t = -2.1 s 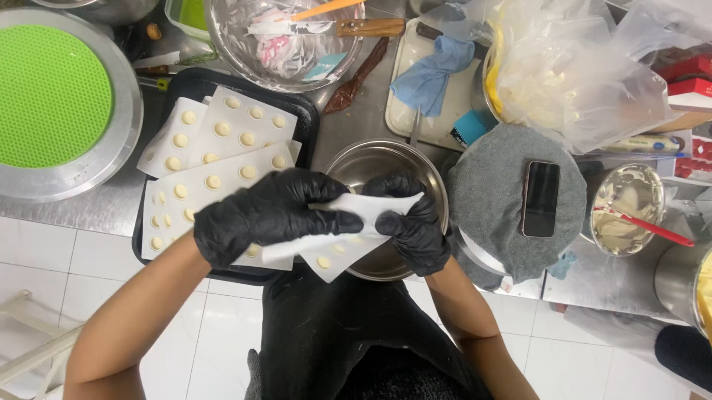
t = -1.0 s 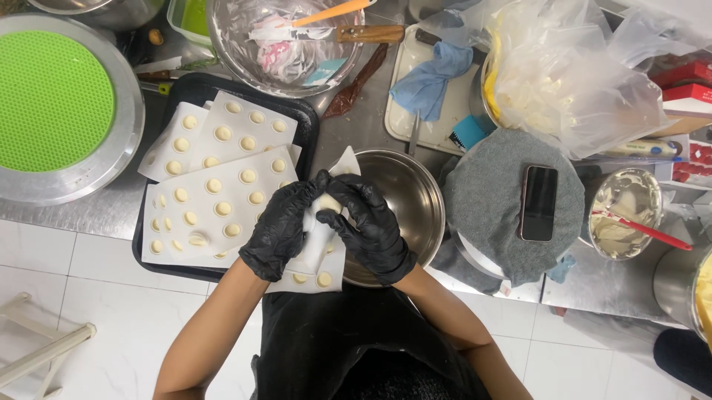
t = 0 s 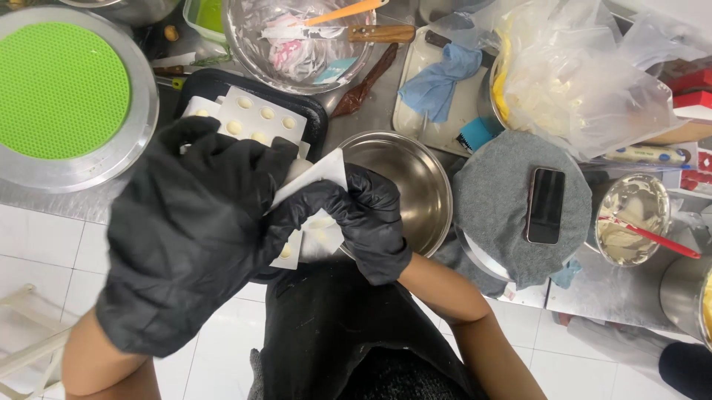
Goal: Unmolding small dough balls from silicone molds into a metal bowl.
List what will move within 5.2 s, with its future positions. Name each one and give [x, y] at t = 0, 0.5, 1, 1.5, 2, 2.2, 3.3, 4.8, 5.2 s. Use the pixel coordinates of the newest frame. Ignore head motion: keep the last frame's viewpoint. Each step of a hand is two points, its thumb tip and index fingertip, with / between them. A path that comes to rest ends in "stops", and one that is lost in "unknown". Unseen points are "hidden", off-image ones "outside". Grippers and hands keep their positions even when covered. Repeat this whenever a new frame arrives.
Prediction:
white silicone mold: [313, 206] [326, 205] [356, 208] [329, 203] [315, 226] [368, 234] [357, 187] [371, 191] [358, 186]
left hand: [304, 210]/[281, 146] [319, 187]/[324, 170] [353, 188]/[365, 189] [318, 184]/[324, 178] [293, 186]/[291, 167] [342, 226]/[349, 174] [352, 189]/[366, 191] [365, 197]/[351, 160] [358, 204]/[352, 180]
right hand: [322, 197]/[320, 178] [350, 175]/[348, 163] [381, 163]/[375, 147] [390, 220]/[387, 203] [364, 207]/[360, 201] [363, 212]/[361, 205] [356, 216]/[364, 166] [403, 201]/[398, 183] [385, 199]/[381, 181]

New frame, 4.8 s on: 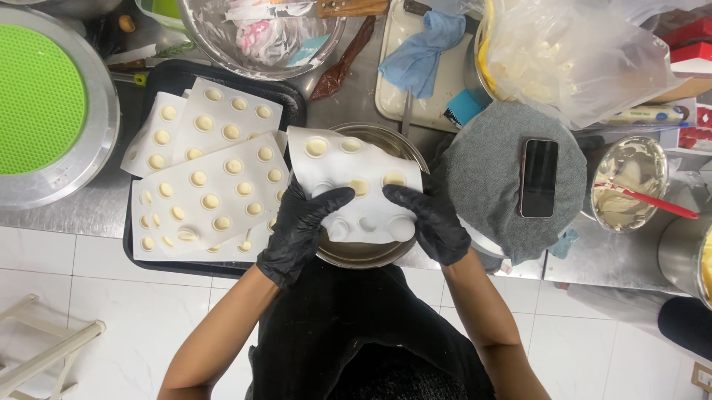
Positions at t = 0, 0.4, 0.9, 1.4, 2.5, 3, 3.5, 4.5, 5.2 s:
white silicone mold: [356, 187] [343, 182] [345, 193] [337, 168] [378, 245] [380, 249] [373, 224] [345, 161] [370, 195]
left hand: [348, 196]/[332, 155] [343, 201]/[336, 174] [343, 222]/[338, 190] [359, 205]/[360, 181] [364, 249]/[364, 201] [375, 236]/[375, 215] [361, 216]/[366, 196] [313, 151]/[318, 182] [341, 191]/[353, 181]
right hand: [391, 194]/[386, 174] [371, 195]/[367, 174] [379, 190]/[374, 159] [363, 212]/[360, 178] [370, 219]/[373, 207] [355, 176]/[367, 185] [341, 151]/[341, 153] [369, 205]/[362, 187] [399, 162]/[405, 139]

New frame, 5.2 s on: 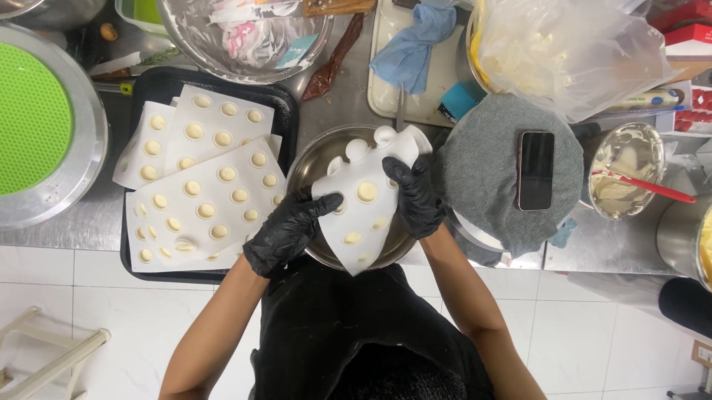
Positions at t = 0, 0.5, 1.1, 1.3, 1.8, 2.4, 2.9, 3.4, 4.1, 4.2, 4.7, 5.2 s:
white silicone mold: [365, 200] [348, 195] [345, 176] [339, 163] [348, 181] [340, 172] [337, 180] [326, 164] [337, 171] [345, 179] [332, 169] [332, 163]
left hand: [335, 198]/[347, 187] [347, 215]/[349, 194] [347, 202]/[350, 197] [353, 195]/[352, 215] [351, 193]/[334, 166] [359, 203]/[355, 173] [353, 210]/[353, 187] [345, 199]/[347, 188] [339, 177]/[329, 144] [352, 175]/[344, 149] [344, 175]/[341, 157] [337, 161]/[334, 145]
right hand: [393, 164]/[399, 141] [379, 155]/[376, 149] [388, 145]/[398, 113] [361, 216]/[356, 193] [386, 168]/[382, 156] [376, 177]/[376, 150] [371, 167]/[371, 144] [356, 156]/[353, 143] [367, 159]/[362, 145] [366, 160]/[364, 146] [379, 158]/[370, 150] [376, 172]/[374, 166]

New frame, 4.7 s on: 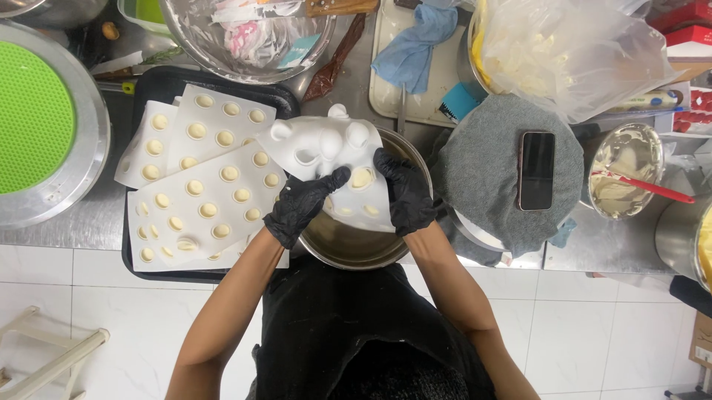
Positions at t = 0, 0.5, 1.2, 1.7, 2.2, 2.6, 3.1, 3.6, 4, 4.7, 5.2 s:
white silicone mold: [334, 167] [334, 161] [341, 175] [380, 207] [373, 245] [351, 208] [350, 179] [312, 176] [359, 140] [362, 148] [347, 165]
small cream dough ball: hidden hidden hidden hidden [378, 221] [353, 186] [383, 203] [399, 214] hidden hidden hidden
small cream dough ball: hidden hidden hidden hidden hidden hidden hidden hidden [325, 153] [346, 178] [353, 182]
left hand: [346, 173]/[342, 155] [339, 159]/[335, 143] [341, 170]/[344, 159] [376, 221]/[378, 157] [379, 242]/[384, 212] [333, 183]/[342, 184] [335, 179]/[342, 176] [290, 168]/[292, 157] [327, 178]/[322, 158] [344, 180]/[342, 147] [353, 166]/[359, 162]
right hand: [380, 156]/[372, 148] [378, 170]/[375, 164] [377, 168]/[371, 160] [380, 182]/[392, 183] [368, 171]/[387, 179] [350, 210]/[353, 164] [358, 204]/[366, 176] [406, 203]/[399, 177] [392, 138]/[382, 119] [394, 133]/[390, 121] [366, 177]/[377, 134]

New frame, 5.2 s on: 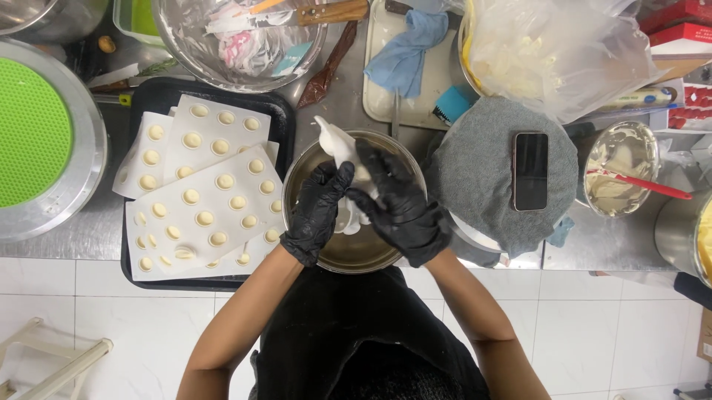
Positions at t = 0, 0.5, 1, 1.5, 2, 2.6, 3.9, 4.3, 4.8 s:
white silicone mold: [343, 172] [357, 168] [372, 170] [365, 191] [358, 173] [362, 164] [358, 218] [357, 220] [363, 205]
left hand: [348, 172]/[354, 169] [338, 165]/[341, 159] [343, 171]/[357, 169] [348, 190]/[348, 174] [343, 186]/[345, 174] [333, 174]/[345, 170] [351, 214]/[361, 192] [353, 218]/[362, 194] [361, 210]/[367, 198]
right hand: [360, 183]/[370, 141] [359, 202]/[360, 188] [413, 160]/[430, 125] [387, 163]/[388, 145] [377, 155]/[394, 118] [343, 198]/[348, 169] [358, 181]/[361, 168] [350, 177]/[354, 166] [368, 161]/[370, 143]

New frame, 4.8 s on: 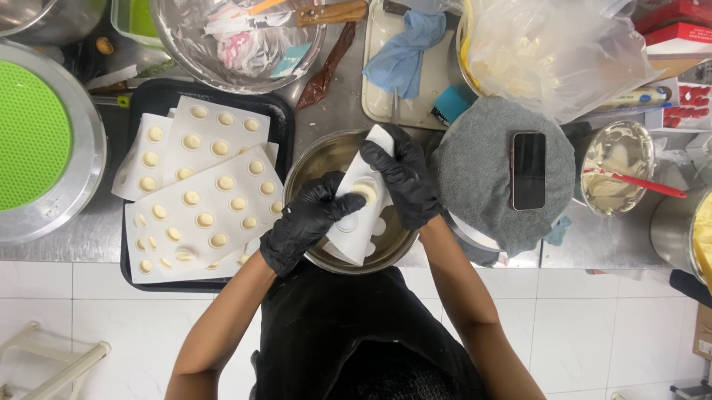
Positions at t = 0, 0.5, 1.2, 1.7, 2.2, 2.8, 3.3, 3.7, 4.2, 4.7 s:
white silicone mold: [362, 200] [354, 181] [350, 188] [397, 204] [427, 199] [439, 183] [460, 176] [426, 245] [392, 194] [383, 190]
left hand: [360, 204]/[365, 193] [335, 177]/[350, 177] [348, 167]/[355, 163] [270, 231]/[270, 225] [306, 228]/[307, 214] [301, 254]/[304, 234] [315, 249]/[321, 232] [337, 278]/[302, 192] [393, 213]/[397, 193] [400, 219]/[403, 198]
right hand: [366, 156]/[369, 138] [349, 204]/[352, 182] [394, 192]/[414, 158] [446, 182]/[444, 162] [491, 193]/[509, 148] [504, 197]/[511, 166] [545, 191]/[540, 165] [492, 214]/[506, 198] [444, 161]/[442, 169] [437, 142]/[433, 150]

